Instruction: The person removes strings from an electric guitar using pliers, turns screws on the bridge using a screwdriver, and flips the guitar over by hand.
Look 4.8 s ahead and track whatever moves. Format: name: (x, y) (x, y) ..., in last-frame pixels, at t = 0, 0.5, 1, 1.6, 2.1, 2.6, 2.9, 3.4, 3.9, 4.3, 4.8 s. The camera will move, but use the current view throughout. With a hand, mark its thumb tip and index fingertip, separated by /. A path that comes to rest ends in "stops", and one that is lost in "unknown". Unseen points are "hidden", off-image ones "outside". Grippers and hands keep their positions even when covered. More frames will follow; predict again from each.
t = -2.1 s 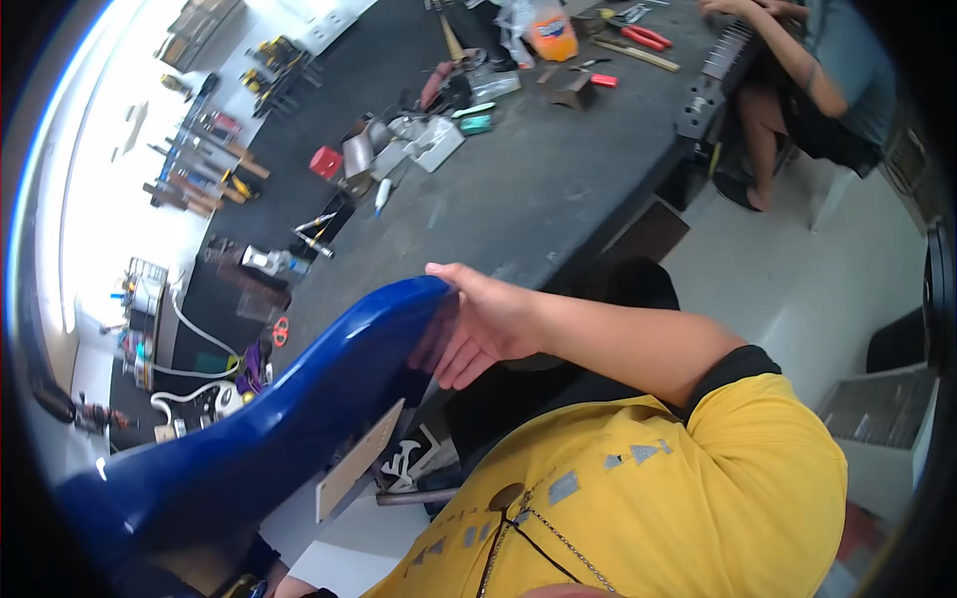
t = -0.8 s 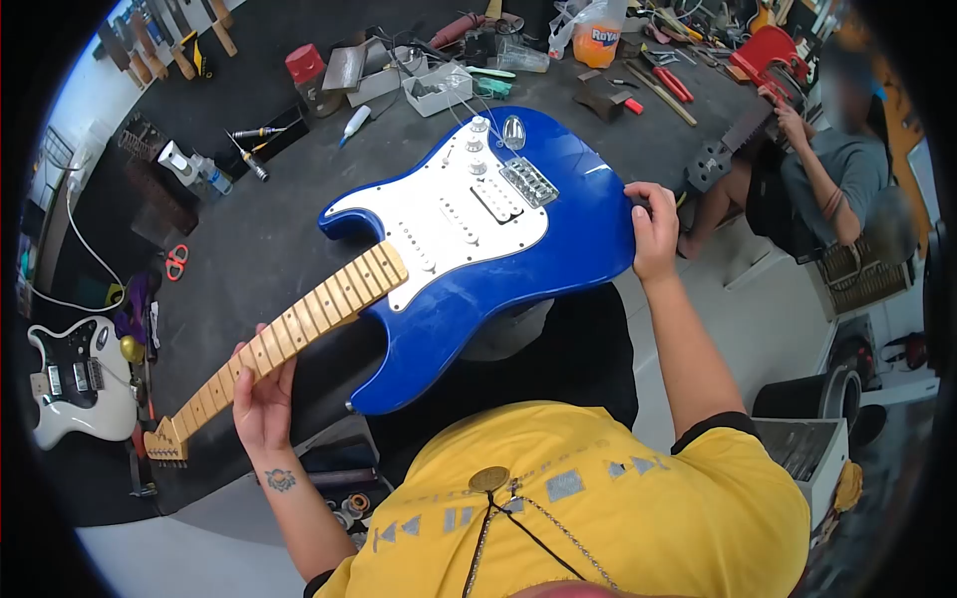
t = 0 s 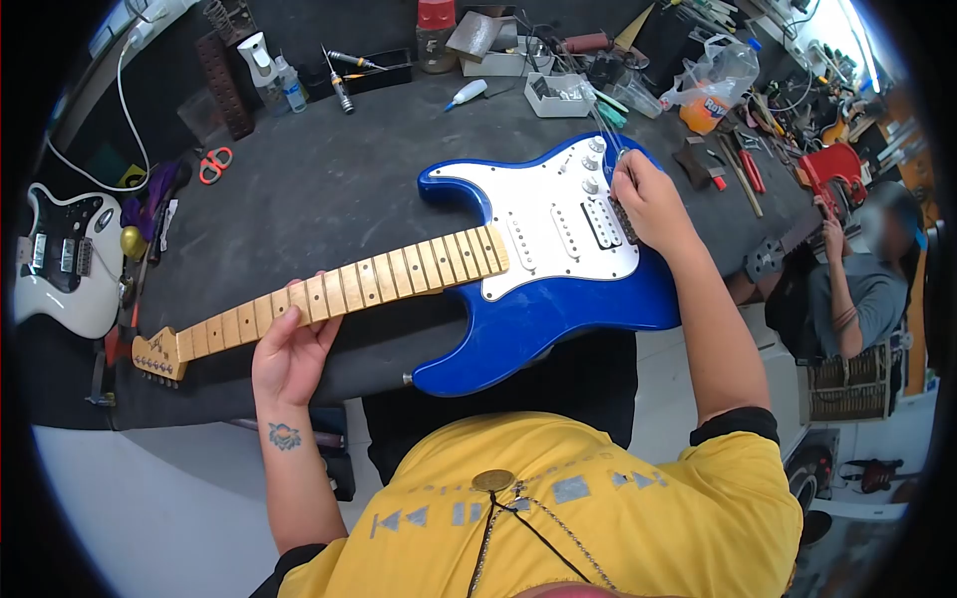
bunch of loose guitar strings: (606, 127) (602, 119) (568, 116) (567, 117) (544, 122) (542, 113) (542, 123) (516, 119) (513, 120) (504, 134) (504, 134)
left hand: (291, 309)/(299, 280) (291, 310)/(298, 280) (288, 316)/(301, 283) (363, 308)/(349, 278) (397, 262)/(389, 207) unknown
right hand: (615, 178)/(619, 180) (618, 137)/(612, 132) (597, 146)/(594, 135) (599, 153)/(600, 143) (596, 157)/(601, 153) (593, 161)/(600, 160) (595, 158)/(601, 158) (595, 168)/(602, 164) (587, 173)/(593, 161) (828, 151)/(829, 145) unknown

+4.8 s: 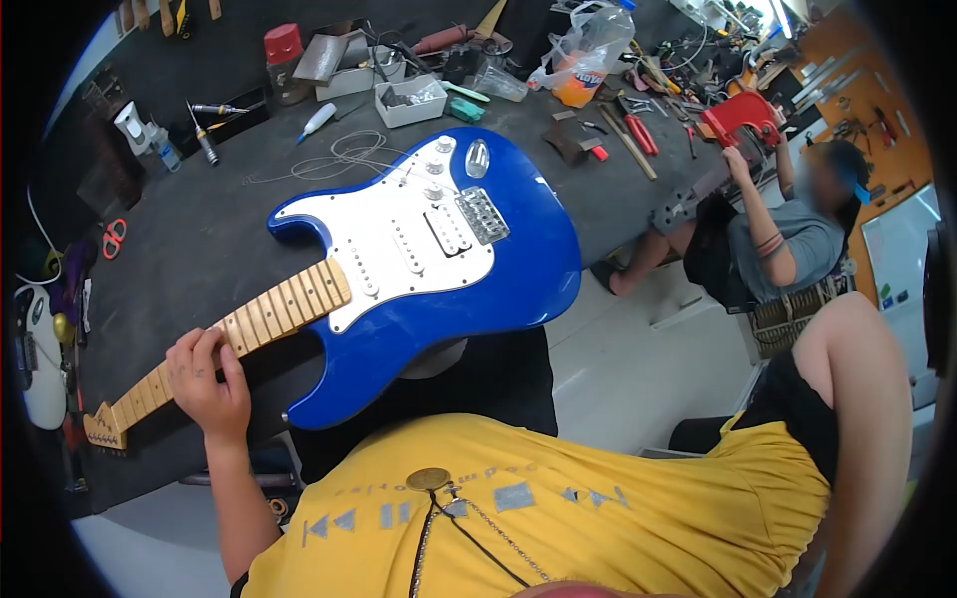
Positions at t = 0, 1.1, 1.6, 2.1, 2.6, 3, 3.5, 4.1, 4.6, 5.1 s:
yellow-handled cutting pliers: hidden hidden hidden hidden hidden hidden (653, 40) (627, 33) (650, 24) (698, 79)
left hand: (220, 344)/(214, 332) (170, 468)/(69, 335) (295, 420)/(345, 253) (238, 353)/(174, 20) unknown

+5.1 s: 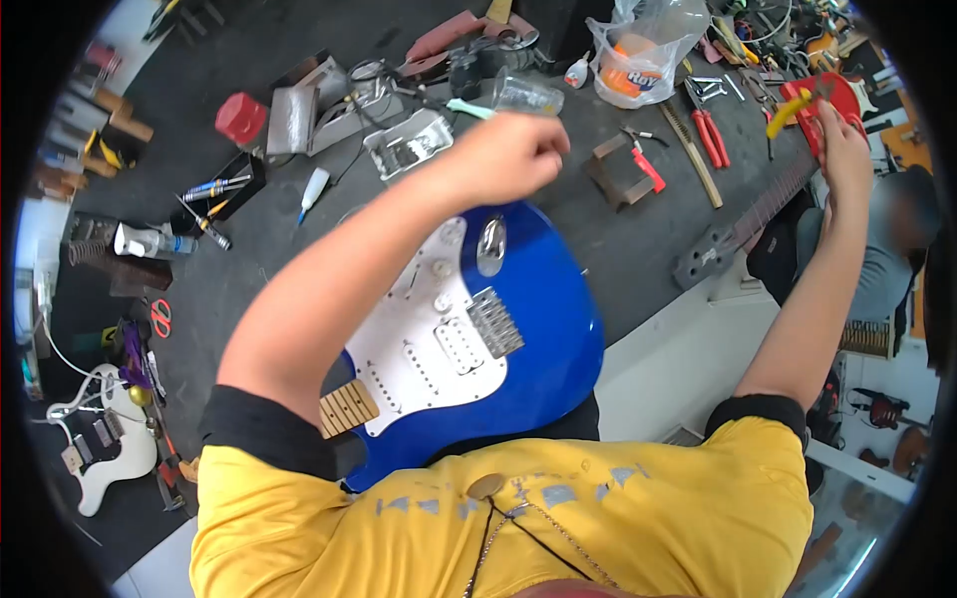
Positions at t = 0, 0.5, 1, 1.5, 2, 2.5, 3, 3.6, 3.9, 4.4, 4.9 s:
yellow-handled cutting pliers: (792, 109) (655, 425) (525, 486) (532, 503) (517, 488) (505, 459) (493, 455) (494, 453) stops
left hand: (553, 167)/(558, 157) (478, 371)/(487, 350) (521, 439)/(526, 435) (514, 426)/(512, 414) (468, 347)/(480, 339) (469, 346)/(487, 343) (471, 345)/(487, 344) (471, 342)/(485, 342) (465, 343)/(483, 339) stops
right hand: (816, 102)/(818, 130) (698, 387)/(668, 378) (505, 471)/(531, 459) (539, 490)/(529, 470) (552, 473)/(514, 463) (536, 435)/(517, 434) (515, 442)/(476, 419) (514, 436)/(474, 416) (503, 447)/(464, 408) (505, 443)/(468, 411) (505, 435)/(477, 410)

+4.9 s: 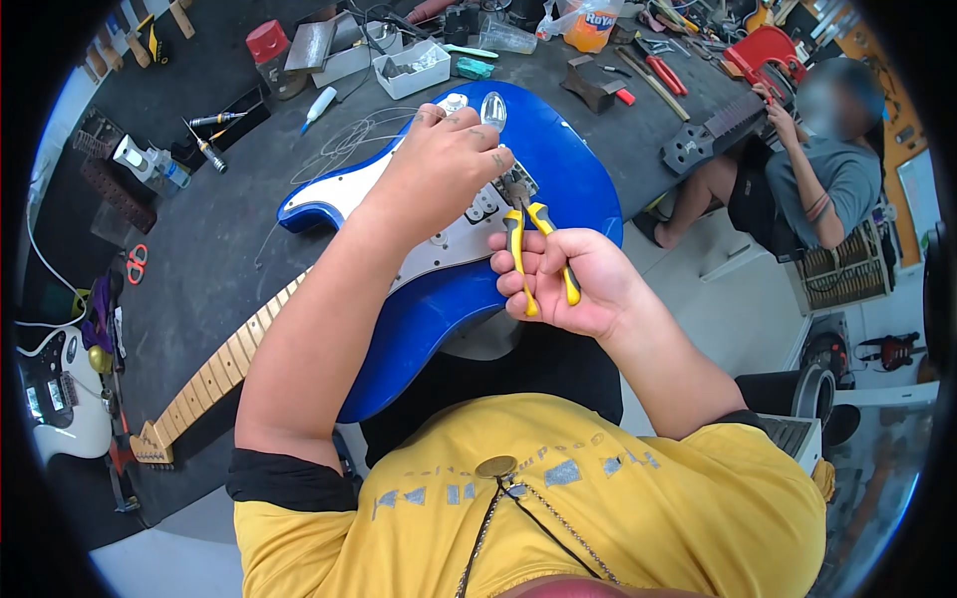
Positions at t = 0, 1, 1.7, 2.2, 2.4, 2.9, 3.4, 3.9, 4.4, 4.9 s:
yellow-handled cutting pliers: (531, 233) (528, 235) (533, 222) (538, 230) (535, 231) (522, 217) (521, 210) (531, 215) (520, 216) (529, 206)
left hand: (477, 165)/(497, 160) (476, 161)/(496, 157) (474, 162)/(497, 157) (469, 153)/(487, 148) (478, 158)/(488, 153) (474, 156)/(481, 148) (473, 157)/(482, 148) (461, 156)/(457, 147) (475, 153)/(474, 148) (464, 138)/(463, 128)
right hand: (540, 263)/(499, 240) (538, 247)/(513, 241) (533, 192)/(511, 224) (526, 216)/(510, 244) (529, 228)/(508, 241) (536, 242)/(508, 230) (531, 231)/(507, 220) (538, 219)/(521, 224) (531, 224)/(506, 220) (539, 224)/(519, 214)

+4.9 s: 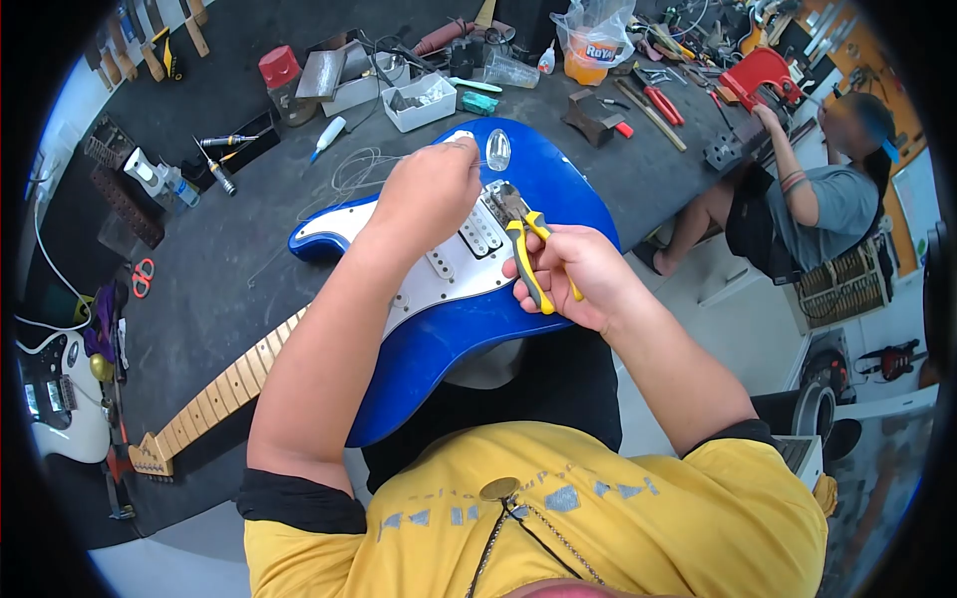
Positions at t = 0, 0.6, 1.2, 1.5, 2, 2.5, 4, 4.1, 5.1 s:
yellow-handled cutting pliers: (532, 242) (521, 245) (515, 240) (515, 240) (535, 232) (616, 166) (626, 182) stops
bunch of loose guitar strings: (356, 173) (363, 166) (366, 167) (368, 166) (332, 182) (219, 110) hidden hidden hidden
left hand: (471, 175)/(469, 165) (472, 176)/(475, 171) (474, 175)/(475, 172) (476, 176)/(478, 172) (436, 118)/(433, 114) (152, 4)/outside (782, 341)/(766, 276) (779, 349)/(765, 288) (560, 451)/(575, 418)
right hand: (542, 259)/(523, 249) (536, 265)/(514, 255) (527, 235)/(498, 243) (528, 250)/(500, 243) (555, 247)/(533, 230) (617, 182)/(630, 174) (878, 387)/(875, 389) (894, 394)/(893, 397) (649, 356)/(646, 352)

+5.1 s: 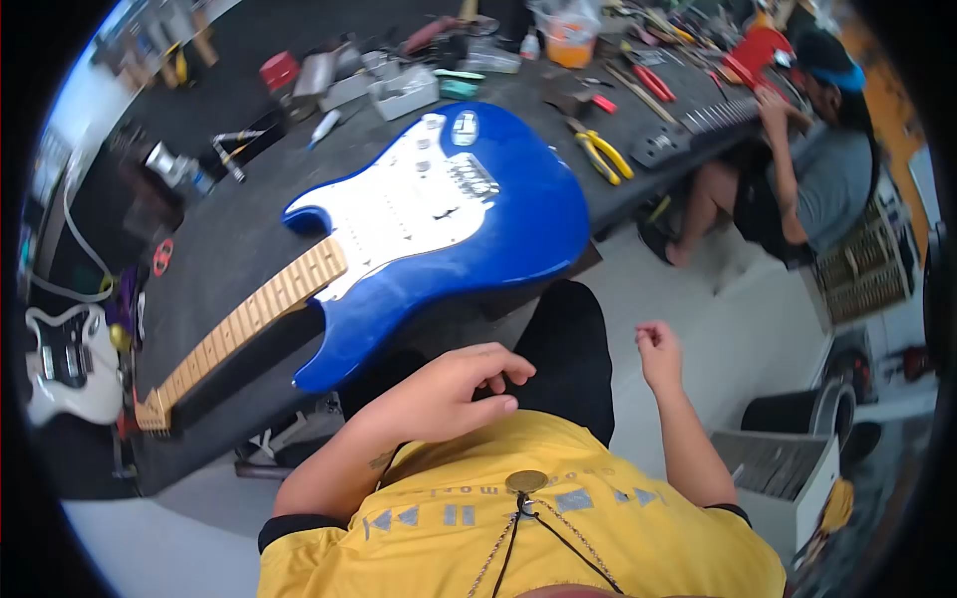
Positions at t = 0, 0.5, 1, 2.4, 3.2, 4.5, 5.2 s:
blue electric guitar: (371, 236) (371, 236) (371, 236) (338, 215) (312, 135) (391, 240) (381, 241)
left hand: (503, 408)/(522, 376) (317, 249)/(324, 235) (359, 335)/(348, 275) (296, 334)/(288, 260) (198, 171)/(228, 150) (360, 371)/(345, 311) (330, 271)/(320, 242)
right hand: (638, 334)/(635, 331) (483, 183)/(494, 173) (474, 181)/(482, 179) (502, 57)/(511, 63) (502, 194)/(506, 188) (584, 182)/(575, 168) (546, 101)/(546, 104)

